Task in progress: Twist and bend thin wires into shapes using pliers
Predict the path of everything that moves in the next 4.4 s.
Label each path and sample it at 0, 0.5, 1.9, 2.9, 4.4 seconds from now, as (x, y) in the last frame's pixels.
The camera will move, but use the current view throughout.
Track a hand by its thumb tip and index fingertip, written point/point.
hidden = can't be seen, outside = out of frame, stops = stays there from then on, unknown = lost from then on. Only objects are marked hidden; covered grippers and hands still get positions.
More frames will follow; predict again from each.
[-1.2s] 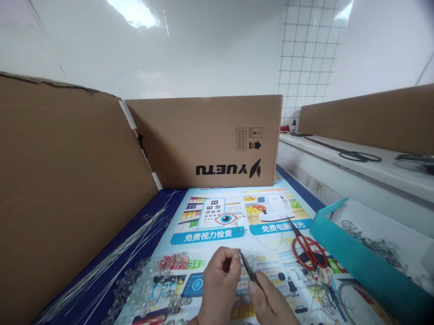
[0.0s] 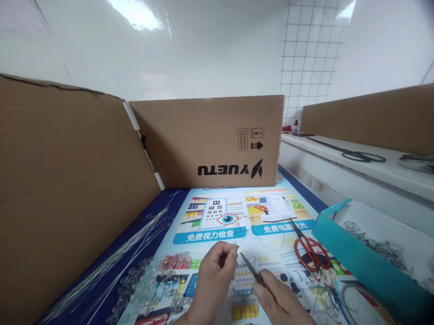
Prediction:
left hand: (239, 247)/(237, 257) (242, 252)/(241, 261) (234, 257)/(234, 265) (236, 262)/(238, 269) (236, 259)/(238, 267)

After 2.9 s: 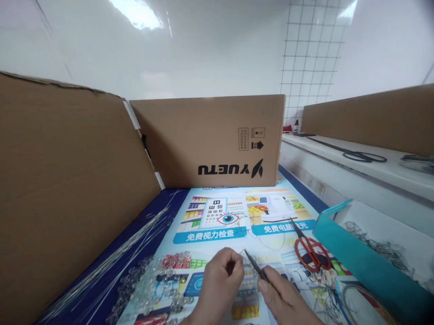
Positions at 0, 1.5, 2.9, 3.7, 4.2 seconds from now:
left hand: (237, 262)/(239, 269) (237, 259)/(239, 267) (234, 257)/(238, 266) (233, 254)/(237, 257) (231, 248)/(236, 252)

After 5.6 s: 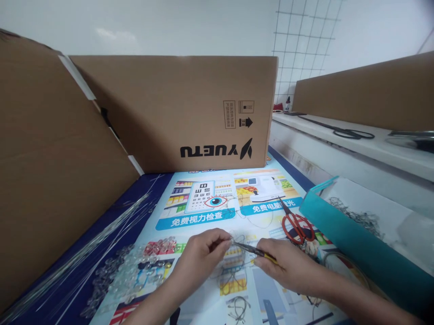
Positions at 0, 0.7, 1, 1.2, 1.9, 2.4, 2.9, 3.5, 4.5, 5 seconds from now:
yellow-handled needle-nose pliers: (260, 253) (260, 251) (262, 244) (264, 242) (271, 242) (269, 238) (267, 240) (268, 244) stops
short thin wire piece: (233, 241) (233, 240) (220, 223) (209, 219) (204, 223) (204, 222) (224, 232) (230, 236) (233, 237) (229, 234)
left hand: (228, 242)/(233, 245) (230, 242)/(233, 247) (217, 227)/(220, 225) (208, 220)/(208, 215) (198, 223)/(203, 226) (197, 224)/(203, 225) (217, 235)/(225, 234) (220, 240)/(231, 239) (219, 244)/(235, 238) (215, 238)/(229, 235)
right hand: (258, 259)/(264, 261) (258, 258)/(264, 260) (260, 250)/(266, 255) (262, 247)/(268, 253) (268, 246)/(274, 254) (267, 243)/(274, 252) (266, 244)/(271, 250) (268, 248)/(268, 248) stops

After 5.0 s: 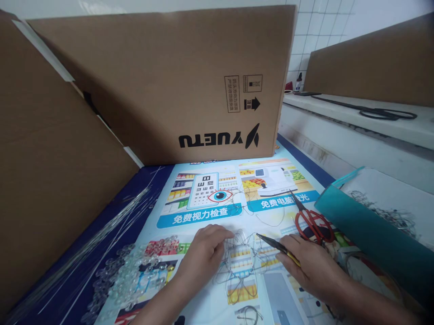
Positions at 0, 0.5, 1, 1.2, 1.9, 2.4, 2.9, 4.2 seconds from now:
yellow-handled needle-nose pliers: (281, 247) (282, 248) (282, 249) (282, 248) (281, 248) (281, 248) (277, 256) (274, 261)
looped wire butterfly frame: (241, 264) (241, 264) (240, 269) (240, 270) (240, 277) stops
left hand: (220, 241)/(236, 238) (231, 244)/(241, 240) (232, 248)/(239, 253) (230, 252)/(235, 260) (225, 253)/(231, 249) (227, 251)/(234, 245) (230, 252)/(235, 251) (229, 253)/(233, 258)
right hand: (282, 253)/(282, 253) (282, 253)/(281, 252) (281, 253)/(281, 252) (281, 253)/(282, 254) (280, 254)/(281, 253) (280, 254)/(280, 254) (276, 261)/(278, 260) (274, 268)/(272, 262)

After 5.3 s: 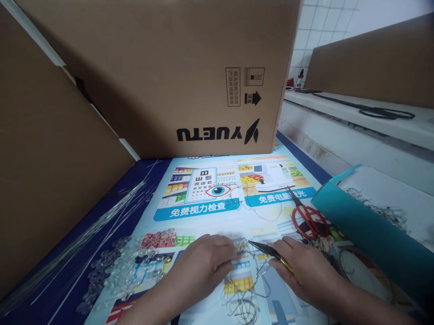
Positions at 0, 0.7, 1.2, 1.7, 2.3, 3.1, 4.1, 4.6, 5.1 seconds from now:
left hand: (233, 262)/(239, 266) (230, 265)/(239, 257) (231, 264)/(240, 260) (232, 263)/(240, 260) (233, 263)/(240, 262) (234, 261)/(240, 258) (234, 260)/(241, 259) (234, 260)/(238, 263) (236, 258)/(239, 263)

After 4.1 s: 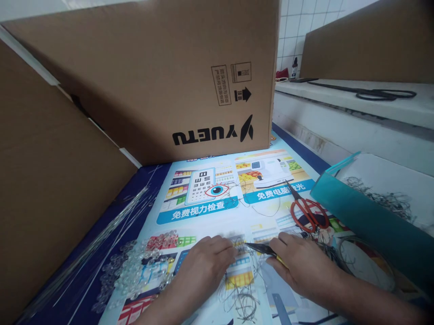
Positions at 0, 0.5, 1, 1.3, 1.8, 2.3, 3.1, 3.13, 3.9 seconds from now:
yellow-handled needle-nose pliers: (271, 251) (271, 251) (271, 252) (269, 253) (272, 241) (262, 242) (272, 237) (272, 237) (265, 238)
left hand: (232, 257)/(240, 256) (232, 257)/(237, 259) (234, 255)/(238, 259) (232, 256)/(237, 260) (230, 255)/(235, 260) (228, 255)/(233, 261) (229, 255)/(231, 260) (229, 254)/(231, 259) (223, 259)/(231, 256)
right hand: (272, 258)/(272, 254) (272, 259)/(272, 253) (271, 260)/(273, 256) (270, 260)/(273, 257) (272, 247)/(276, 244) (267, 244)/(272, 240) (274, 241)/(277, 238) (273, 241)/(276, 238) (265, 242)/(268, 240)

